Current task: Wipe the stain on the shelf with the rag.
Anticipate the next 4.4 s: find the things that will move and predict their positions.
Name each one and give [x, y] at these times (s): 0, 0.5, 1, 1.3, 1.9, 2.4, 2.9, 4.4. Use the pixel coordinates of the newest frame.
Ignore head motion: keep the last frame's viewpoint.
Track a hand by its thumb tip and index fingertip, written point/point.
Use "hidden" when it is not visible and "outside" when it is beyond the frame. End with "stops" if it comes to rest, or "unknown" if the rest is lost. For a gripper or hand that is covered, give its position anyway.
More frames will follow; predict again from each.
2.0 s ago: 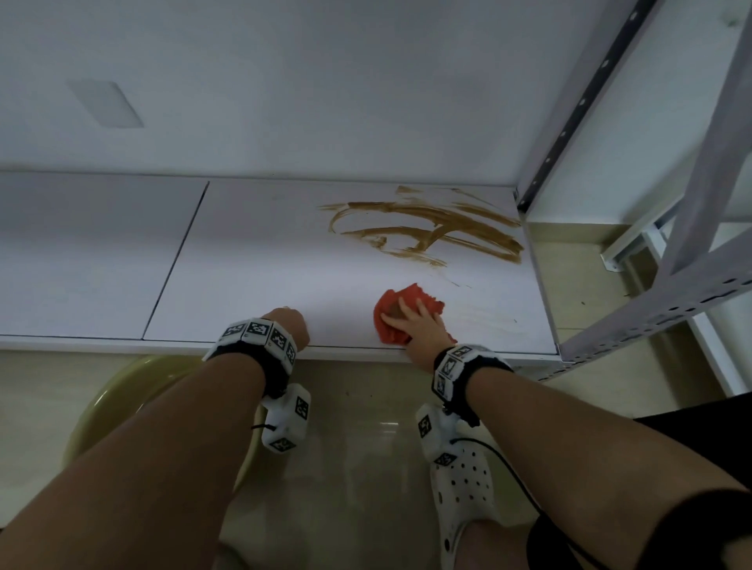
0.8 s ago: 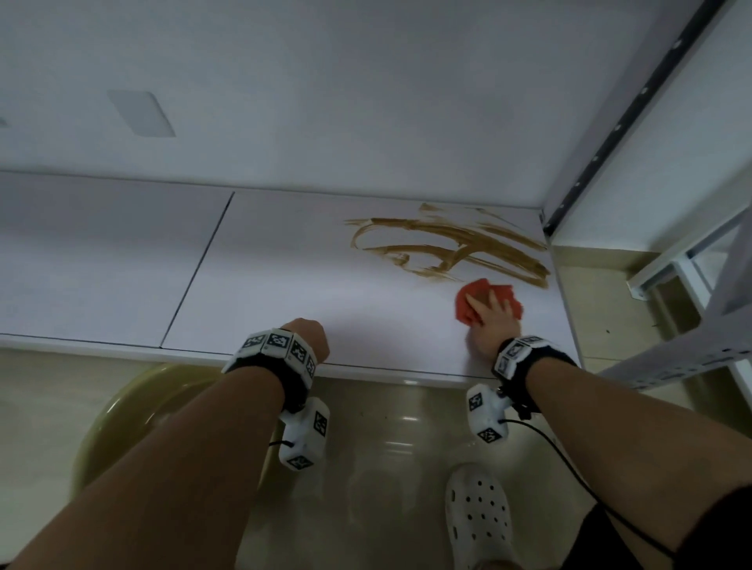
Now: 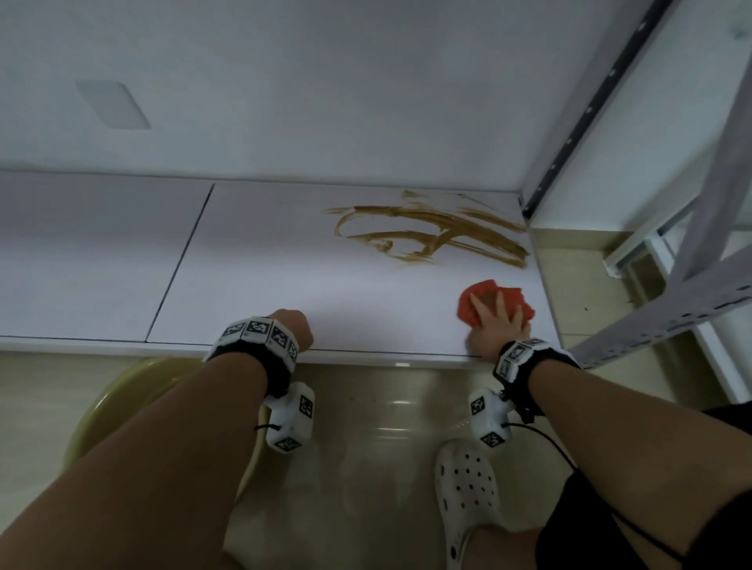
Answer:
red rag: [493, 303] [420, 301] [433, 291] [378, 282] [398, 282] [383, 257] [348, 300] [340, 272]
left hand: [297, 336]/[297, 340] [299, 327]/[296, 333] [295, 327]/[297, 330] [293, 328]/[296, 327] [285, 335]/[284, 323] [276, 321]/[296, 310] [284, 334]/[291, 321] [275, 297]/[274, 294]
right hand: [474, 335]/[474, 295] [389, 329]/[392, 297] [418, 316]/[407, 284] [365, 318]/[348, 285] [397, 315]/[375, 280] [378, 281]/[365, 252] [336, 322]/[324, 305] [345, 302]/[324, 271]

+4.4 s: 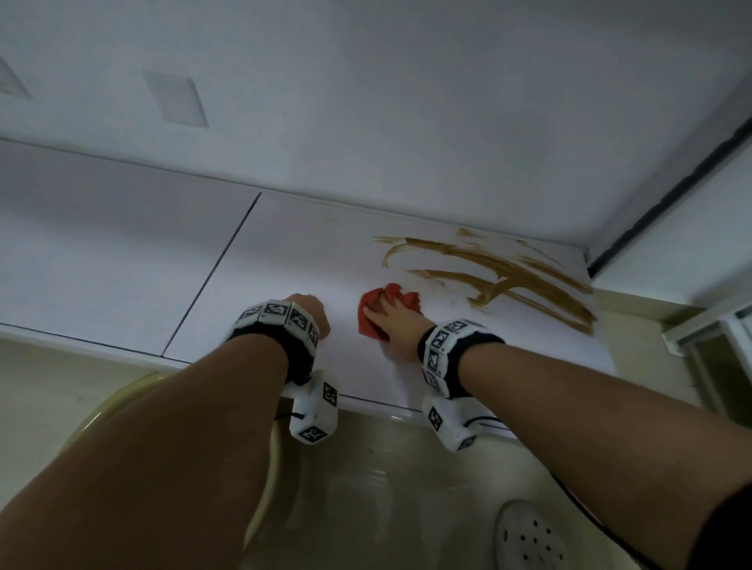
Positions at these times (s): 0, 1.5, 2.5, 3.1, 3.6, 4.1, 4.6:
red rag: [387, 309] [386, 243] [386, 233] [345, 251] [334, 218] [379, 235] [362, 224]
left hand: [312, 326]/[310, 320] [305, 289]/[303, 284] [283, 283]/[280, 291] [281, 286]/[281, 283] [282, 279]/[276, 285] [283, 283]/[283, 283] [283, 284]/[282, 281]
right hand: [388, 343]/[368, 304] [382, 263]/[375, 242] [378, 252]/[371, 232] [327, 272]/[326, 247] [326, 234]/[322, 216] [370, 259]/[361, 236] [344, 243]/[349, 238]

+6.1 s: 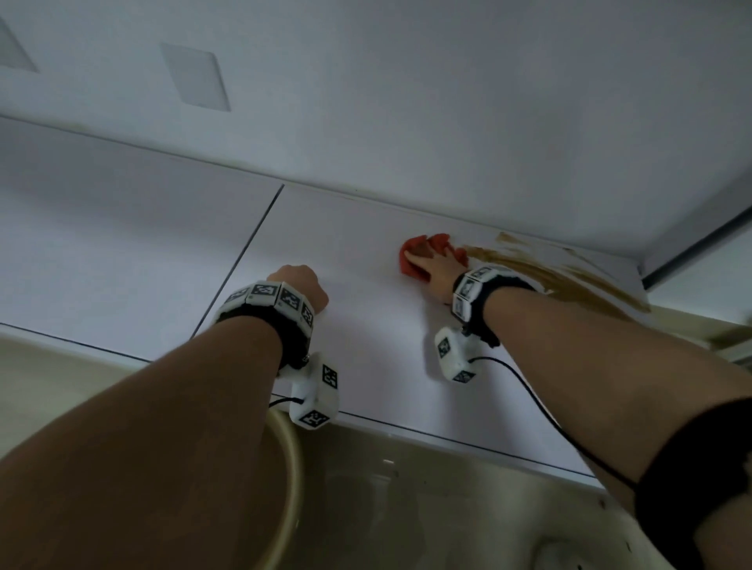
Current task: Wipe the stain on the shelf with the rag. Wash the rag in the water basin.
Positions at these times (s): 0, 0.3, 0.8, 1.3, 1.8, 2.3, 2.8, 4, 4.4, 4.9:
red rag: [430, 255] [458, 291] [394, 394] [270, 469] [184, 519] [187, 517] [202, 491] [203, 478] [221, 486] [203, 473]
left hand: [310, 299]/[303, 300] [307, 317]/[300, 312] [279, 344]/[294, 310] [222, 439]/[223, 445] [145, 519]/[169, 478] [147, 519]/[175, 478] [201, 514]/[206, 503] [182, 506]/[179, 465] [213, 514]/[227, 496] [158, 490]/[176, 475]
right hand: [430, 280]/[410, 247] [453, 315]/[436, 285] [415, 394]/[364, 361] [259, 441]/[246, 468] [197, 501]/[206, 480] [215, 500]/[223, 492] [216, 458]/[208, 480] [216, 475]/[220, 483] [230, 459]/[224, 474] [217, 468]/[235, 464]

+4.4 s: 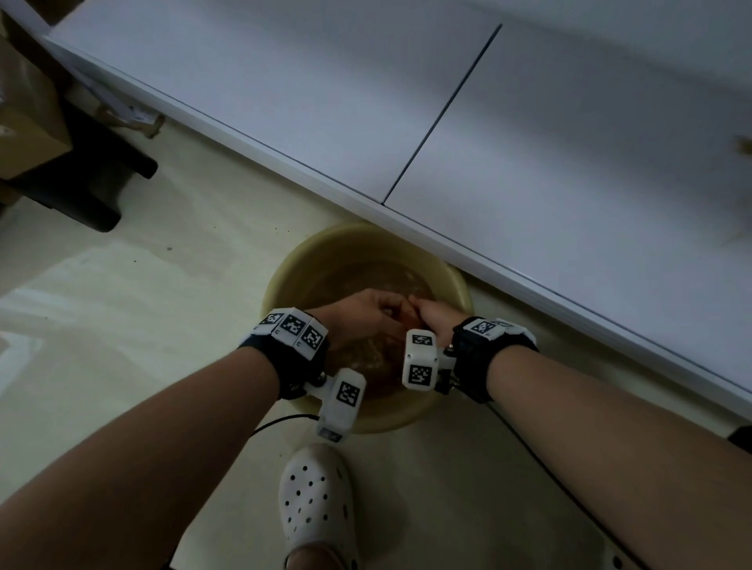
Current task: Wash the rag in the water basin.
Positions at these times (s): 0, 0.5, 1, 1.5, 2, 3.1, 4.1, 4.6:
red rag: [405, 317] [384, 305] [394, 306] [387, 321] [388, 276] [373, 306] [389, 289] [388, 310]
left hand: [408, 334]/[418, 325] [350, 306]/[361, 299] [371, 325]/[369, 287] [377, 320]/[381, 318] [391, 272]/[366, 260] [365, 315]/[372, 287] [372, 311]/[394, 257] [377, 301]/[381, 280]
right hand: [410, 299]/[398, 312] [400, 303]/[406, 307] [411, 303]/[411, 307] [395, 281]/[386, 294] [407, 251]/[375, 283] [385, 321]/[388, 297] [393, 318]/[392, 330] [386, 308]/[385, 335]

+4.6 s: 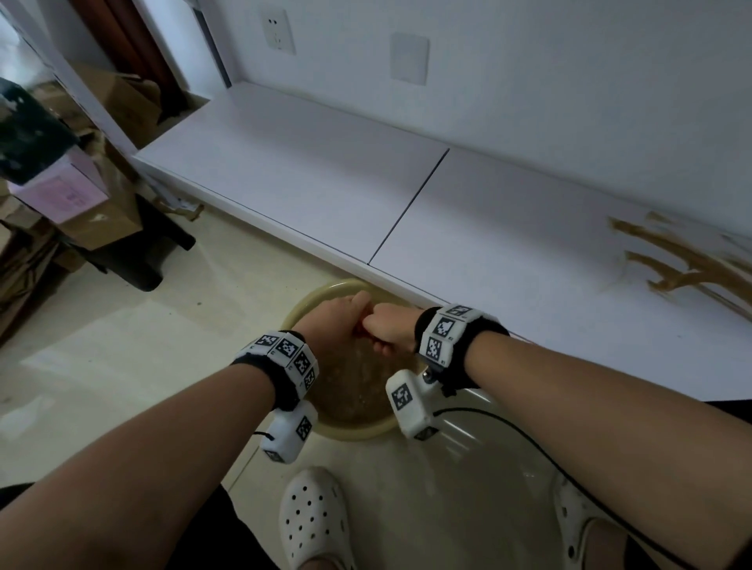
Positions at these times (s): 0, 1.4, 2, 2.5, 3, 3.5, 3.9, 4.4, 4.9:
red rag: [369, 329] [377, 333] [370, 319] [378, 317] [414, 306] [458, 270] [515, 253] [602, 226] [576, 254]
left hand: [362, 325]/[365, 311] [343, 337]/[352, 304] [365, 300]/[366, 315] [395, 283]/[392, 291] [378, 302]/[378, 290] [492, 245]/[479, 244] [497, 232]/[502, 218] [606, 221]/[601, 211] [587, 222]/[592, 182]
right hand: [367, 327]/[366, 342] [381, 337]/[390, 338] [384, 326]/[385, 329] [388, 308]/[393, 308] [460, 286]/[457, 288] [483, 286]/[482, 258] [555, 253]/[545, 265] [618, 189]/[586, 207] [608, 213]/[570, 229]

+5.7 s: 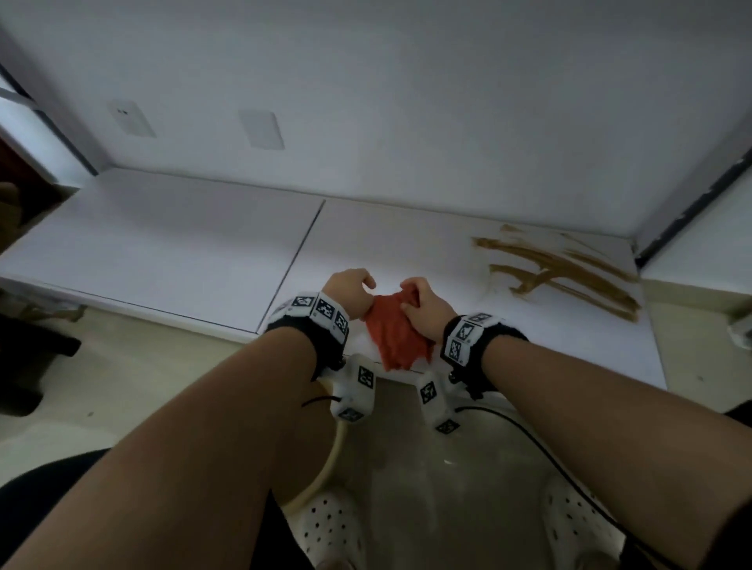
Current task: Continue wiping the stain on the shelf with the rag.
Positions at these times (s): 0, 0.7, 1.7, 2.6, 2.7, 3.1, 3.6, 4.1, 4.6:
red rag: [396, 329] [441, 335] [452, 308] [450, 309] [451, 298] [500, 316] [466, 278] [464, 315] [502, 281]
left hand: [367, 294]/[373, 287] [372, 319]/[370, 327] [382, 315]/[382, 321] [388, 313]/[391, 321] [389, 314]/[391, 321] [393, 316]/[394, 324] [389, 314]/[390, 320] stops
right hand: [404, 305]/[404, 287] [418, 347]/[408, 315] [430, 313]/[425, 286] [434, 320]/[427, 292] [447, 314]/[435, 281] [489, 335]/[475, 298] [467, 303]/[451, 261] [458, 341]/[438, 301] [497, 306]/[484, 264]

